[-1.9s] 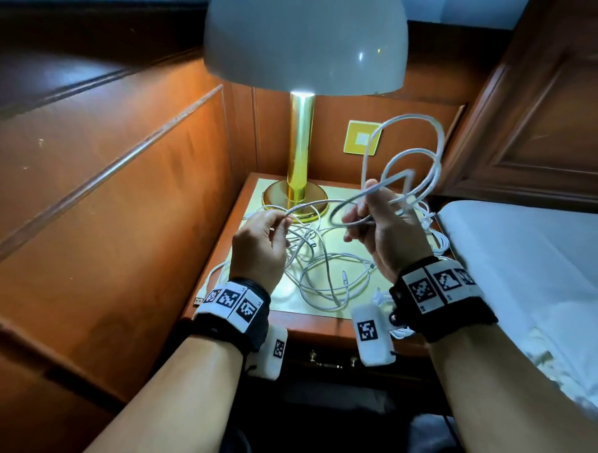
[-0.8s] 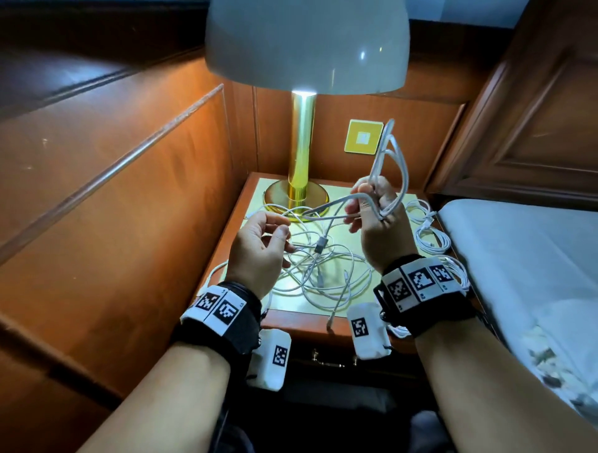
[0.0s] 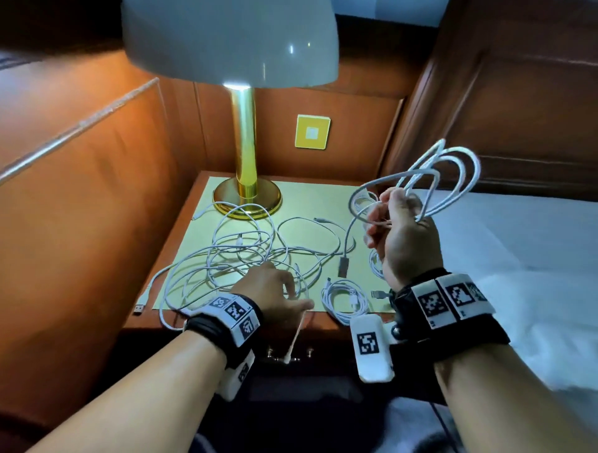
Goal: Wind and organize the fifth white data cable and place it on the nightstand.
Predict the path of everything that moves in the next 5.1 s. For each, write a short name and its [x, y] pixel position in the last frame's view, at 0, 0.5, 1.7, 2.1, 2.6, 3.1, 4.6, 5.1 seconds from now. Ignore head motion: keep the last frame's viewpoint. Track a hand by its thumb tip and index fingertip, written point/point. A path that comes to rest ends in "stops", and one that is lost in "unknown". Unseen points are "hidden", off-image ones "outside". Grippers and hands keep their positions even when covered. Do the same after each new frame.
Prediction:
white data cable: [420, 185] [384, 210] [404, 304] outside outside outside [404, 347] outside
left hand: [315, 308]/[292, 297] [289, 278]/[283, 275] [333, 391]/[347, 373] outside [283, 447]/[314, 419] [260, 379]/[266, 387] [237, 397]/[265, 376] outside
right hand: [394, 191]/[376, 204] [380, 213]/[371, 229] [372, 298]/[359, 321] outside outside [335, 412]/outside [433, 412]/[405, 380] outside

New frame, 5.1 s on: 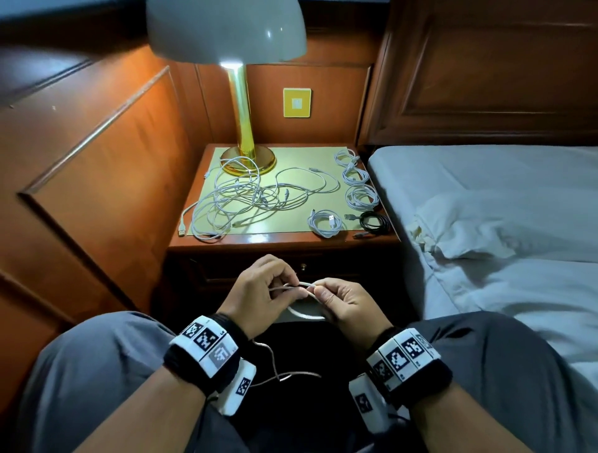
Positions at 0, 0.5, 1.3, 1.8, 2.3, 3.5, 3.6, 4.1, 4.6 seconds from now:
white data cable: [304, 299] [296, 291] [300, 294] [297, 288] [290, 278] [377, 244] [370, 245] [317, 291] [352, 255]
left hand: [303, 291]/[297, 280] [281, 262]/[285, 264] [286, 266]/[299, 265] [272, 255]/[285, 254] [265, 251]/[280, 249] [276, 273]/[272, 267] [289, 279]/[289, 283] [296, 279]/[290, 280] [243, 242]/[244, 242]
right hand: [316, 287]/[306, 296] [320, 297]/[308, 277] [320, 289]/[325, 290] [318, 280]/[323, 286] [316, 278]/[343, 296] [406, 233]/[395, 240] [389, 239]/[377, 247] [324, 275]/[322, 293] [391, 231]/[394, 259]

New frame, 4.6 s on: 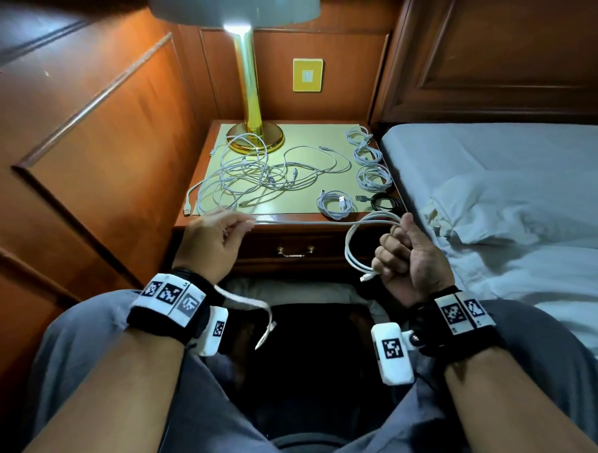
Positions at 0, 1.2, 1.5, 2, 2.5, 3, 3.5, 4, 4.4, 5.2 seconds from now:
white data cable: [364, 238] [336, 270] [328, 272] [329, 275] [327, 280] [322, 284] [322, 286] [320, 278] [321, 278] [341, 256]
left hand: [249, 222]/[251, 222] [316, 260]/[316, 277] [300, 238]/[299, 257] [304, 247]/[300, 262] [310, 256]/[316, 247] [326, 280]/[320, 265] [312, 264]/[325, 245] [296, 255]/[302, 249] [316, 258]/[316, 259] [294, 257]/[300, 253]
right hand: [407, 213]/[410, 243] [341, 253]/[339, 275] [335, 252]/[337, 275] [341, 245]/[343, 275] [340, 248]/[347, 275] [344, 243]/[346, 270] [343, 244]/[335, 266] [350, 240]/[348, 265] [342, 245]/[341, 270] [369, 225]/[363, 248]

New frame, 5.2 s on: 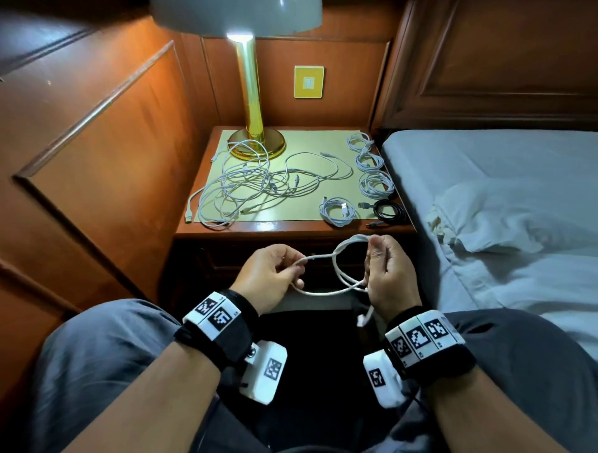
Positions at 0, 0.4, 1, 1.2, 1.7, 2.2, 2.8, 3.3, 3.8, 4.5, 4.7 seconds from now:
white data cable: [346, 265] [373, 249] [378, 245] [351, 267] [327, 288] [321, 293] [330, 281] [325, 278] [361, 253] [367, 258] [341, 272]
left hand: [297, 266]/[304, 263] [280, 240]/[285, 234] [321, 290]/[332, 297] [343, 291]/[341, 292] [299, 249]/[302, 245] [317, 258]/[317, 259] [329, 274]/[329, 260] [323, 285]/[330, 273] [286, 270]/[309, 267] [348, 313]/[352, 317] [332, 276]/[332, 276]
right hand: [375, 234]/[368, 258] [420, 219]/[408, 245] [390, 231]/[382, 247] [355, 248]/[352, 267] [334, 252]/[344, 282] [343, 252]/[351, 282] [349, 244]/[332, 272] [340, 251]/[323, 260] [386, 227]/[375, 248] [386, 235]/[369, 250] [354, 247]/[345, 266]

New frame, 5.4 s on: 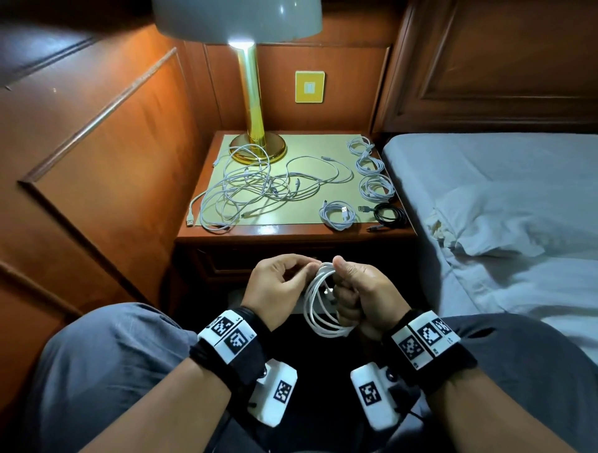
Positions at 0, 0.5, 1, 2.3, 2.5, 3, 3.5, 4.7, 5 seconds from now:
white data cable: [324, 300] [327, 289] [327, 286] [330, 176] [325, 172] [316, 160] [308, 161] [313, 160] [315, 160]
left hand: [313, 263]/[320, 267] [330, 278]/[330, 273] [315, 287]/[327, 271] [307, 139]/[315, 178] [310, 131]/[315, 172] [297, 149]/[307, 156] [288, 148]/[300, 153] [298, 160]/[302, 159] [299, 161]/[304, 160]
right hand: [339, 255]/[350, 283] [337, 249]/[325, 275] [337, 252]/[328, 272] [350, 137]/[355, 169] [343, 137]/[335, 160] [332, 152]/[325, 162] [325, 162]/[322, 165] [331, 144]/[328, 159] [313, 163]/[323, 160]

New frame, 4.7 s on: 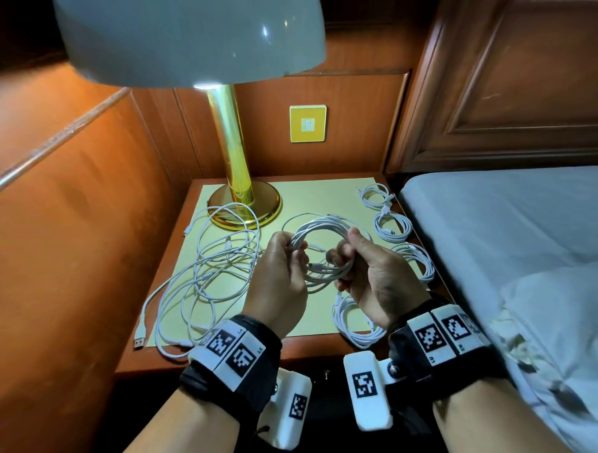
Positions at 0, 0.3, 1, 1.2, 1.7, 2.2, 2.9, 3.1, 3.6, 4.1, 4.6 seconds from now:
white data cable: [322, 251] [325, 252] [312, 249] [316, 249] [318, 248] [319, 251] [315, 250] [322, 258] [325, 261] [320, 270] [312, 254]
left hand: [298, 250]/[305, 248] [300, 251]/[308, 251] [286, 241]/[300, 234] [289, 243]/[304, 233] [291, 242]/[302, 235] [292, 243]/[304, 237] [282, 226]/[303, 242] [300, 231]/[307, 255] [303, 228]/[313, 262] [295, 225]/[304, 274] [293, 225]/[297, 254]
right hand: [349, 227]/[348, 255] [322, 259]/[338, 251] [337, 257]/[335, 234] [335, 253]/[336, 241] [321, 252]/[327, 246] [328, 255]/[321, 234] [345, 233]/[339, 232] [348, 240]/[340, 239] [347, 231]/[322, 247] [339, 227]/[339, 262] [335, 241]/[332, 239]

